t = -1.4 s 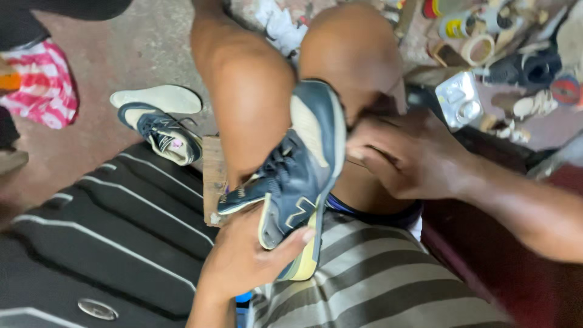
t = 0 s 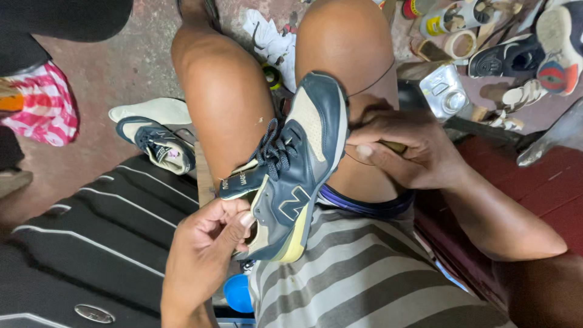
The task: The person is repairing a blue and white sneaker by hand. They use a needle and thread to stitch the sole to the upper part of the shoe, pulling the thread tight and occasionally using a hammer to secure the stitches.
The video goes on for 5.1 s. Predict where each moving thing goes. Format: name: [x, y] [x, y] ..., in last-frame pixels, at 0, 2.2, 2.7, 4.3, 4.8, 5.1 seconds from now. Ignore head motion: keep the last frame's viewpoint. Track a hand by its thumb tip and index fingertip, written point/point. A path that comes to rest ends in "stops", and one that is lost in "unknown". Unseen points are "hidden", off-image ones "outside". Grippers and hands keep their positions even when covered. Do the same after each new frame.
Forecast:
blue and white sneaker: [293, 169] [303, 128] [290, 147] [318, 107] [312, 115] [304, 116]
wooden-handled stitching awl: [387, 147] hidden hidden [434, 115] [468, 53] [438, 71]
black stitching thread: [369, 87] hidden hidden [385, 117] [384, 84] [391, 86]
left hand: [243, 220]/[251, 220] [309, 147]/[325, 148] [289, 158]/[290, 139] [351, 133]/[354, 68] [371, 142]/[354, 53] [366, 144]/[348, 56]
right hand: [362, 150]/[350, 143] [354, 148]/[348, 134] [353, 116]/[372, 89] [390, 125]/[389, 116] [418, 47]/[428, 49] unknown

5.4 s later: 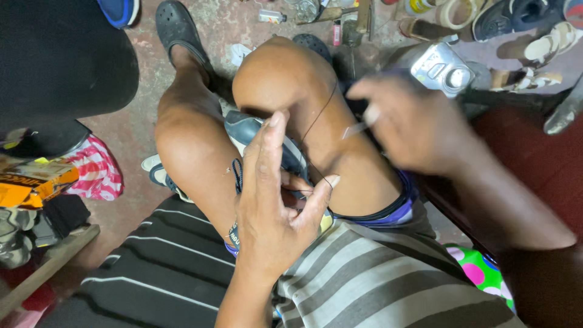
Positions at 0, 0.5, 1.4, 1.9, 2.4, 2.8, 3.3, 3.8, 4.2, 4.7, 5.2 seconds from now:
blue and white sneaker: [269, 169] [276, 179] [272, 184] [268, 176] [263, 169] [275, 178] [270, 182] [271, 185] [263, 180] [263, 204] [270, 231]
wooden-handled stitching awl: [364, 122] [367, 127] [328, 136] [326, 139] [323, 141] [322, 143] [304, 137] [299, 144] [295, 150] [362, 129] [293, 209]
black stitching thread: [319, 117] [335, 123] [280, 197] [256, 227] [283, 174] [307, 126] [326, 91] [321, 99] [319, 91] [326, 99] [333, 109]
left hand: [329, 177]/[274, 114] [245, 252]/[201, 207] [239, 255]/[250, 243] [211, 281]/[215, 303] [274, 224]/[272, 212] [274, 205]/[282, 201] [273, 207]/[275, 197] [281, 219]/[287, 212] [289, 245]/[283, 202] [253, 250]/[266, 213] [242, 246]/[264, 216]
right hand: [379, 108]/[368, 86] [357, 128]/[339, 93] [295, 161]/[299, 114] unknown

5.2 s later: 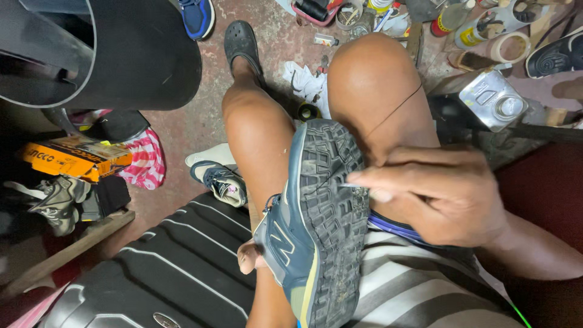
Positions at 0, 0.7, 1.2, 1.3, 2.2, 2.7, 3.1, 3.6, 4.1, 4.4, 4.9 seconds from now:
blue and white sneaker: [314, 223] [302, 226] [309, 220] [307, 220] [302, 223] [309, 217] [310, 213] [309, 206] [312, 201] [309, 197] [325, 181]
wooden-handled stitching awl: [355, 185] [328, 194] [340, 171] [338, 170] [341, 175] [351, 168] [338, 158] [335, 154] [331, 149] [352, 147] [395, 142]
black stitching thread: [394, 111] [390, 118] [385, 121] [382, 124] [388, 125] [379, 108] [379, 108] [379, 108] [379, 108] [379, 108] [321, 165]
left hand: [285, 231]/[312, 204] [264, 270]/[291, 248] [270, 260]/[299, 223] [270, 261]/[296, 219] [267, 274]/[288, 215] [309, 284]/[302, 229] [323, 271]/[308, 224] [328, 261]/[312, 218] [336, 248]/[323, 228] [335, 242]/[322, 221] [304, 252]/[298, 234]
right hand: [376, 184]/[360, 173] [362, 209]/[341, 187] [377, 187]/[347, 164] [376, 186]/[345, 162] [385, 199]/[356, 174] [381, 171]/[356, 162] [365, 159]/[344, 154] [355, 154]/[340, 151] [353, 149]/[344, 145] [337, 148]/[342, 143] [371, 149]/[373, 145]

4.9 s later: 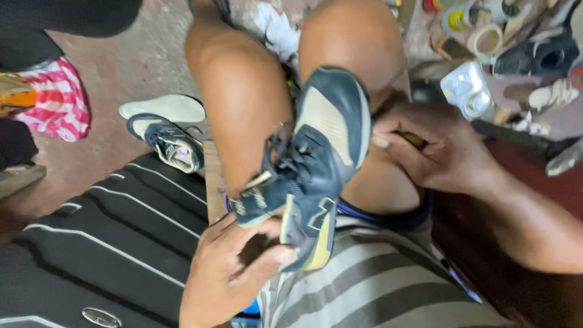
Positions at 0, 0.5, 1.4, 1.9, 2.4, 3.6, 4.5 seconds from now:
blue and white sneaker: [314, 169] [316, 168] [317, 153] [299, 169] [314, 155] [306, 171] [284, 172]
wooden-handled stitching awl: [405, 138] [424, 125] hidden hidden [371, 122] [390, 120] [326, 129]
black stitching thread: [308, 148] [243, 196] [237, 186] [233, 180] hidden [370, 90] [355, 83]
left hand: [286, 250]/[278, 227] [241, 232]/[216, 195] [236, 221]/[234, 215] [267, 212]/[274, 203] [320, 177]/[327, 166] [296, 168]/[305, 157] [271, 189]/[284, 174]
right hand: [377, 142]/[378, 136] [400, 128]/[401, 128] [385, 129]/[386, 129] unknown

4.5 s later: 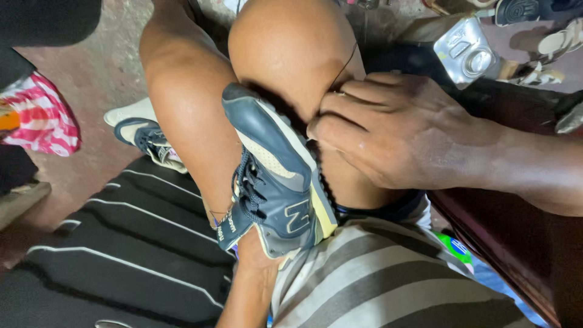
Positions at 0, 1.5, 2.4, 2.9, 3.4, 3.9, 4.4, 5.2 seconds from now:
blue and white sneaker: [278, 175] [290, 161] [296, 194] [316, 190] [306, 179] [299, 173] [292, 188] [280, 188]
wooden-handled stitching awl: [310, 139] hidden [437, 200] [391, 196] outside [384, 144] [422, 125] [352, 138]
black stitching thread: [344, 66] [370, 76] [356, 140] [348, 179] [415, 63] [364, 115] [387, 133] [355, 157]
left hand: [266, 195]/[278, 177] [354, 173]/[354, 150] [303, 222]/[321, 183] [380, 209]/[363, 128] [368, 206]/[336, 124] [354, 194]/[300, 102] [211, 263]/[152, 206] [214, 258]/[218, 282]
right hand: [332, 150]/[322, 133] [363, 146]/[416, 116] [403, 213]/[399, 206] [358, 183]/[360, 174] outside [389, 136]/[386, 134] [432, 167]/[401, 90] [309, 175]/[314, 98]

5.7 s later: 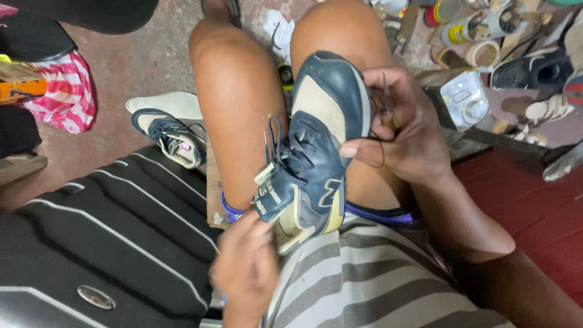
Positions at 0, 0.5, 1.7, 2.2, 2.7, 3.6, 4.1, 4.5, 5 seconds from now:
blue and white sneaker: [314, 153] [292, 160] [312, 139] [317, 147] [313, 148] [314, 143] [311, 150] [313, 141] [293, 155]
wooden-handled stitching awl: [386, 114] [404, 124] [385, 95] [389, 96] [388, 101] [385, 90] [388, 97] [387, 100] [419, 85]
black stitching thread: [375, 157] [367, 145] [244, 195] [256, 206] [245, 203] [244, 195] [246, 220] [289, 173] [353, 104]
left hand: [260, 238]/[263, 223] [275, 195]/[281, 187] [262, 211]/[253, 208] [267, 220]/[245, 199] [308, 215]/[306, 196] [269, 211]/[257, 210] [236, 236]/[223, 221] [297, 188]/[303, 182] [284, 179]/[289, 185]
right hand: [342, 149]/[360, 85] [377, 162]/[388, 70] [347, 129]/[357, 91] [347, 122]/[367, 91] [343, 129]/[358, 96] [339, 126]/[355, 88] [345, 128]/[357, 94] [334, 125]/[350, 91] [389, 96]/[395, 92]

